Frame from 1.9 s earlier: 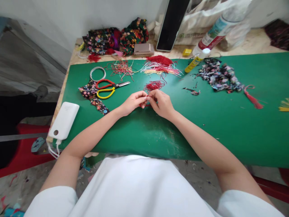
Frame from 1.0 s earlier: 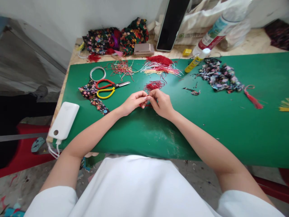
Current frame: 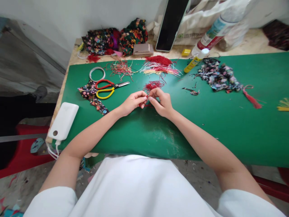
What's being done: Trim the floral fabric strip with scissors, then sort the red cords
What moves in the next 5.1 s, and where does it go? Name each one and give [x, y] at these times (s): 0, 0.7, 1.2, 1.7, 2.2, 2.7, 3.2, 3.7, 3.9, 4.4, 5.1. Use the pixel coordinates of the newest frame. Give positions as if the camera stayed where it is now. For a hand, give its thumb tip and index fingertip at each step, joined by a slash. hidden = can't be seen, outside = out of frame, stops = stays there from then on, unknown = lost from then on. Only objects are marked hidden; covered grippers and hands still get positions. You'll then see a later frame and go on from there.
small bunch of red cords: [145, 103] [145, 103] [145, 103] [145, 104] [146, 104] [145, 105] [146, 105] [146, 105] [145, 104] [144, 104] [142, 94]
left hand: [151, 98]/[145, 98] [151, 97]/[145, 99] [150, 98]/[146, 99] [151, 98]/[146, 99] [152, 98]/[146, 102] [152, 97]/[148, 101] [153, 97]/[147, 101] [152, 97]/[146, 102] [152, 96]/[147, 99] [150, 96]/[147, 99] [140, 88]/[138, 88]
right hand: [148, 96]/[150, 98] [147, 97]/[150, 99] [147, 96]/[150, 99] [145, 97]/[146, 96] [145, 100]/[147, 99] [145, 98]/[149, 98] [145, 98]/[149, 98] [145, 99]/[148, 97] [145, 97]/[148, 93] [145, 100]/[145, 104] [145, 98]/[150, 105]

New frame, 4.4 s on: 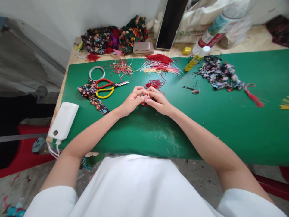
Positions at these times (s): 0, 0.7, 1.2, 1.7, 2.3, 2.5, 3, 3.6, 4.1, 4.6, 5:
small bunch of red cords: [144, 103] [142, 94] [140, 98] [141, 107] stops
single red cord: hidden hidden hidden hidden hidden hidden hidden hidden [151, 90] [148, 93] [147, 95]
left hand: [150, 96]/[147, 98] [140, 87]/[138, 87] [141, 91]/[141, 92] [142, 93]/[142, 94] [141, 93]/[141, 93] [142, 93]/[141, 93] [143, 93]/[142, 93] [146, 94]/[142, 95] [144, 94]/[141, 94] [144, 92]/[142, 93] [147, 93]/[143, 95]
right hand: [145, 100]/[145, 103] [145, 97]/[150, 104] [139, 103]/[143, 108] [146, 96]/[146, 99] [155, 95]/[153, 92] [151, 96]/[149, 95] [149, 95]/[149, 96] [150, 94]/[149, 96] [151, 91]/[150, 92] [149, 91]/[152, 91] [144, 94]/[148, 90]

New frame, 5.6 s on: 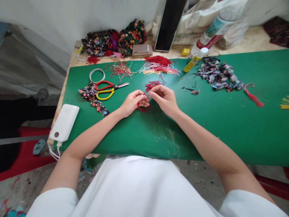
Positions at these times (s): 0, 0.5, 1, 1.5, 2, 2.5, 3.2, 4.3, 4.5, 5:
right hand: [147, 92]/[150, 94] [147, 93]/[151, 95] [143, 98]/[146, 99] [143, 97]/[147, 98] [143, 96]/[148, 97] [144, 96]/[148, 97] [144, 96]/[148, 97] [145, 99]/[145, 102] [145, 99]/[145, 104] [141, 109]/[145, 111]

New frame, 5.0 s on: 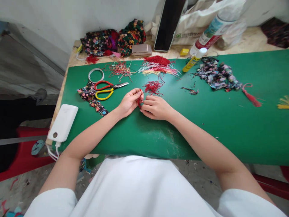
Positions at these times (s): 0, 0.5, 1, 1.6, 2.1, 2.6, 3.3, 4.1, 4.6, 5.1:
single red cord: hidden hidden hidden hidden hidden [149, 94] [145, 96] [144, 98] stops
left hand: [141, 92]/[141, 93] [142, 92]/[141, 94] [142, 92]/[140, 93] [141, 92]/[140, 94] [142, 93]/[141, 94] [142, 93]/[141, 94] [142, 93]/[141, 95] [142, 93]/[141, 94] [143, 94]/[142, 94] [147, 94]/[142, 96]
right hand: [140, 109]/[144, 111] [140, 109]/[144, 111] [143, 108]/[149, 109] [155, 100]/[155, 99] [150, 99]/[149, 101] [149, 96]/[149, 98] [147, 97]/[144, 96] [144, 97]/[144, 98] [142, 99]/[142, 99] [143, 96]/[143, 98]

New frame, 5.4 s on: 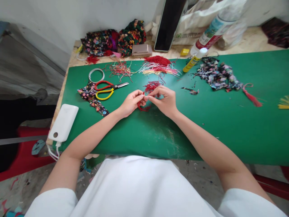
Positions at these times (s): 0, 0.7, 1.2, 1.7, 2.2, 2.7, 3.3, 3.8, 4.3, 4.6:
left hand: [146, 94]/[143, 97] [148, 94]/[143, 97] [147, 95]/[143, 97] [150, 96]/[144, 98] [151, 95]/[144, 99] [148, 96]/[144, 98] stops

